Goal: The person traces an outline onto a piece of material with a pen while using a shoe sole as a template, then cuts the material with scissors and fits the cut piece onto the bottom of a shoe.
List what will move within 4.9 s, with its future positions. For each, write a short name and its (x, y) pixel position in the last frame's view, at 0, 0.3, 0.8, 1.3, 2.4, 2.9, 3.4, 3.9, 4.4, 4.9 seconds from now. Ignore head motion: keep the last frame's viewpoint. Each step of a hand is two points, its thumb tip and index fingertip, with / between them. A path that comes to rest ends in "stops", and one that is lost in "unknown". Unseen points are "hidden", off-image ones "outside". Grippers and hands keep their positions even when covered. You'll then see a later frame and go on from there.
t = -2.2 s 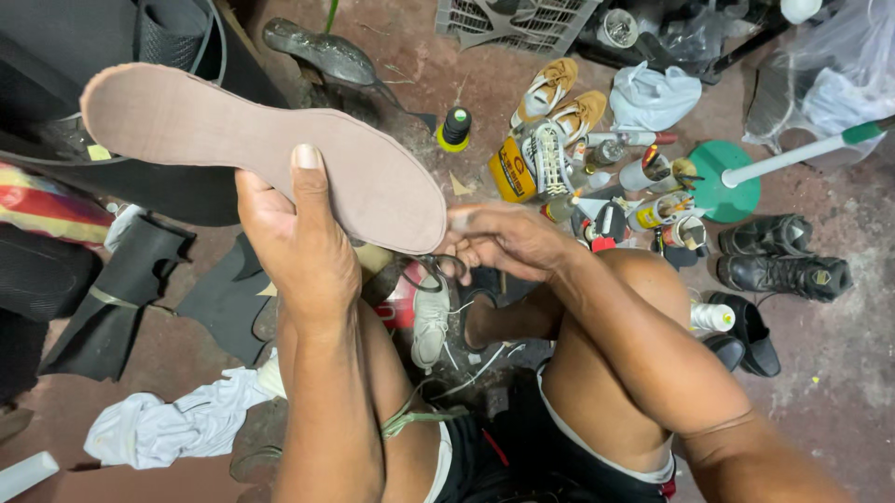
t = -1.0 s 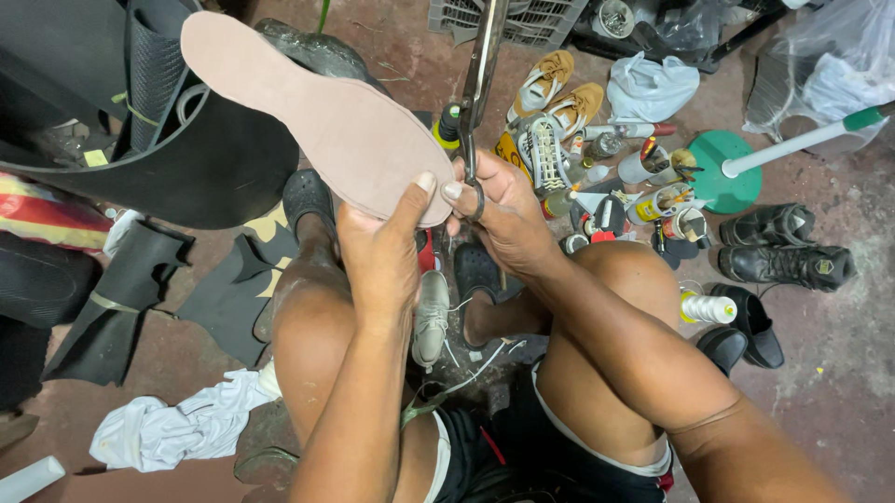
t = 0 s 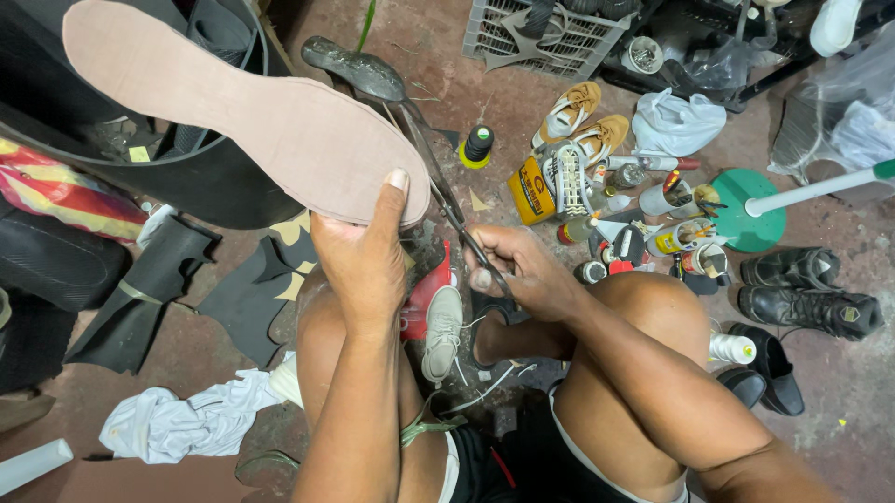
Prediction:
pinkish-beige insole cutout: (263, 115) (255, 121) (261, 123) (285, 121) (292, 113) (289, 111) (305, 108) (302, 107) (324, 113) (321, 114)
left hand: (398, 178)/(361, 154) (395, 179)/(358, 157) (397, 178)/(358, 155) (411, 180)/(381, 157) (418, 190)/(395, 164) (414, 188)/(387, 163) (420, 186)/(392, 160) (415, 183)/(386, 157) (426, 192)/(399, 164) (423, 190)/(394, 159)

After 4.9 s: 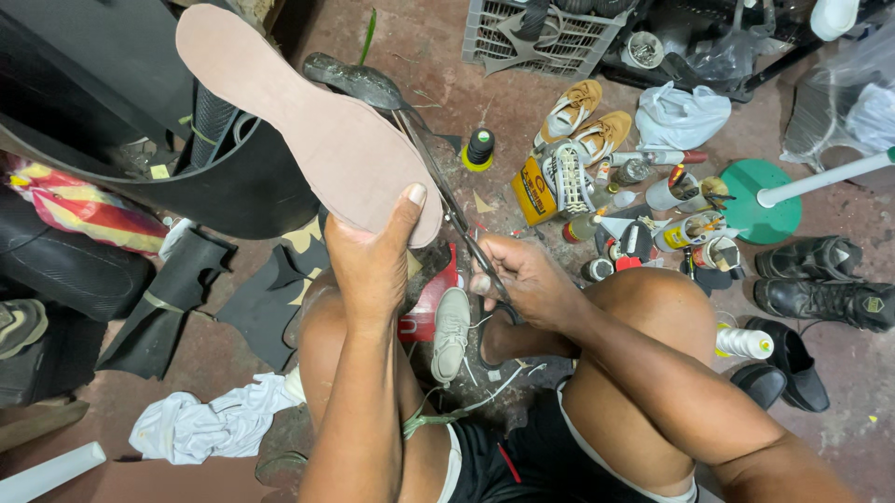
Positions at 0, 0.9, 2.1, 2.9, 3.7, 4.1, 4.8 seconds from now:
pinkish-beige insole cutout: (316, 123) (333, 125) (338, 130) (345, 132) (338, 151) (345, 155) (357, 157)
left hand: (416, 192)/(389, 164) (411, 184)/(378, 157) (415, 187)/(382, 158) (419, 191)/(391, 163) (394, 179)/(362, 151) (400, 182)/(368, 156) (409, 185)/(380, 157)

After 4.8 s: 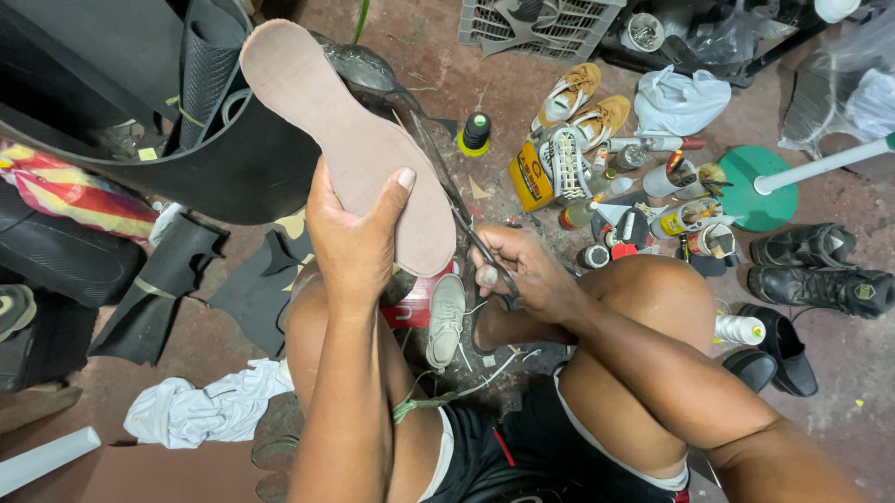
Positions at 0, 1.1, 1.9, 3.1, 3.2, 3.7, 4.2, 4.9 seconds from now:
pinkish-beige insole cutout: (352, 142) (353, 143) (356, 146) (358, 158) (355, 155) (368, 161) (358, 159) (370, 161)
left hand: (406, 172)/(376, 143) (409, 177)/(377, 146) (410, 182)/(379, 146) (403, 175)/(379, 150) (400, 173)/(378, 154) (411, 182)/(388, 157) (401, 177)/(378, 153) (413, 185)/(390, 163)

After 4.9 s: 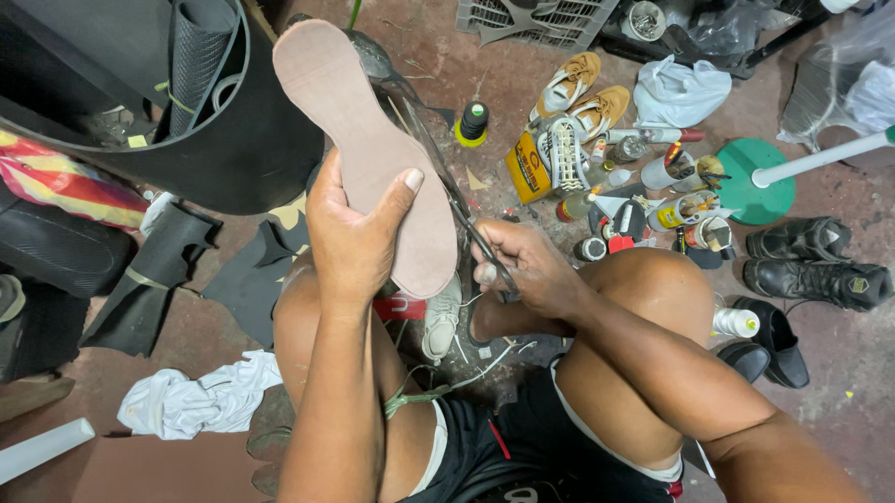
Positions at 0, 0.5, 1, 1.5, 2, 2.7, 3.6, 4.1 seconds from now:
pinkish-beige insole cutout: (369, 149) (367, 156) (376, 153) (368, 167) (373, 172) stops
left hand: (414, 175)/(390, 151) (410, 174)/(388, 144) (415, 179)/(397, 153) (394, 161)/(383, 149) (401, 170)/(385, 163) (401, 170)/(383, 161) (406, 179)/(392, 157) (401, 178)/(389, 159)

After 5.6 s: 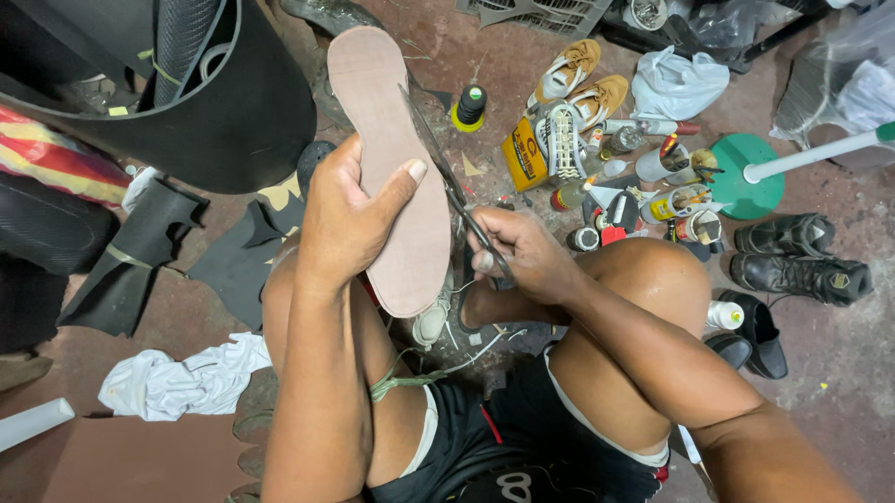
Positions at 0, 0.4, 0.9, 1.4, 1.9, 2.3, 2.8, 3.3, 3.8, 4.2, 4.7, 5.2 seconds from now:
pinkish-beige insole cutout: (393, 161) (397, 161) (362, 144) (355, 161) (430, 176) (465, 198) (458, 228) (442, 141) (435, 159) (429, 106) (396, 99) (367, 88)
large metal scissors: (450, 187) (455, 185) (485, 150) (500, 132) (595, 98) (614, 93) (549, 84) (543, 53) (500, 80) (506, 96) (478, 90) (443, 127)
left hand: (418, 169)/(409, 145) (423, 166)/(412, 150) (387, 138)/(374, 128) (338, 142)/(359, 136) (303, 169)/(364, 149) (317, 201)/(392, 184) (452, 232)/(458, 215) (435, 149)/(441, 127) (418, 115)/(433, 107) (397, 54)/(403, 44) (400, 74)/(388, 53) (362, 60)/(339, 38)
right hand: (470, 262)/(488, 257) (471, 258)/(495, 255) (492, 229)/(472, 219) (490, 219)/(486, 209) (567, 161)/(560, 163) (590, 146)/(583, 152) (541, 151)/(533, 153) (514, 130)/(503, 128) (478, 164)/(479, 157) (473, 179)/(474, 171) (458, 182)/(461, 172) (453, 202)/(441, 196)

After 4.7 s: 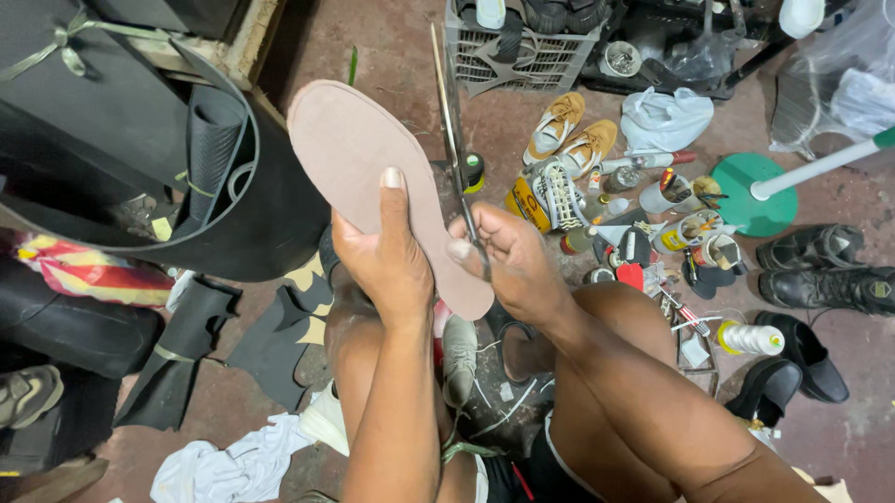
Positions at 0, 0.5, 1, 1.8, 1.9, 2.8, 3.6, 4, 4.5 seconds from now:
pinkish-beige insole cutout: (389, 196) (363, 192) (339, 186) (357, 190) (361, 193) (372, 201) stops
large metal scissors: (459, 173) (433, 209) (428, 222) (434, 220) (434, 220) (438, 223) stops
left hand: (389, 177)/(377, 160) (356, 173)/(335, 156) (338, 172)/(350, 167) (370, 171)/(326, 153) (374, 174)/(333, 153) (380, 182)/(327, 159) (387, 189)/(339, 171) unknown
right hand: (455, 254)/(456, 243) (453, 273)/(442, 266) (460, 272)/(450, 288) (452, 289)/(448, 288) (465, 279)/(449, 289) (475, 290)/(452, 295) (463, 292)/(473, 295) (459, 292)/(468, 298) (464, 283)/(447, 279)

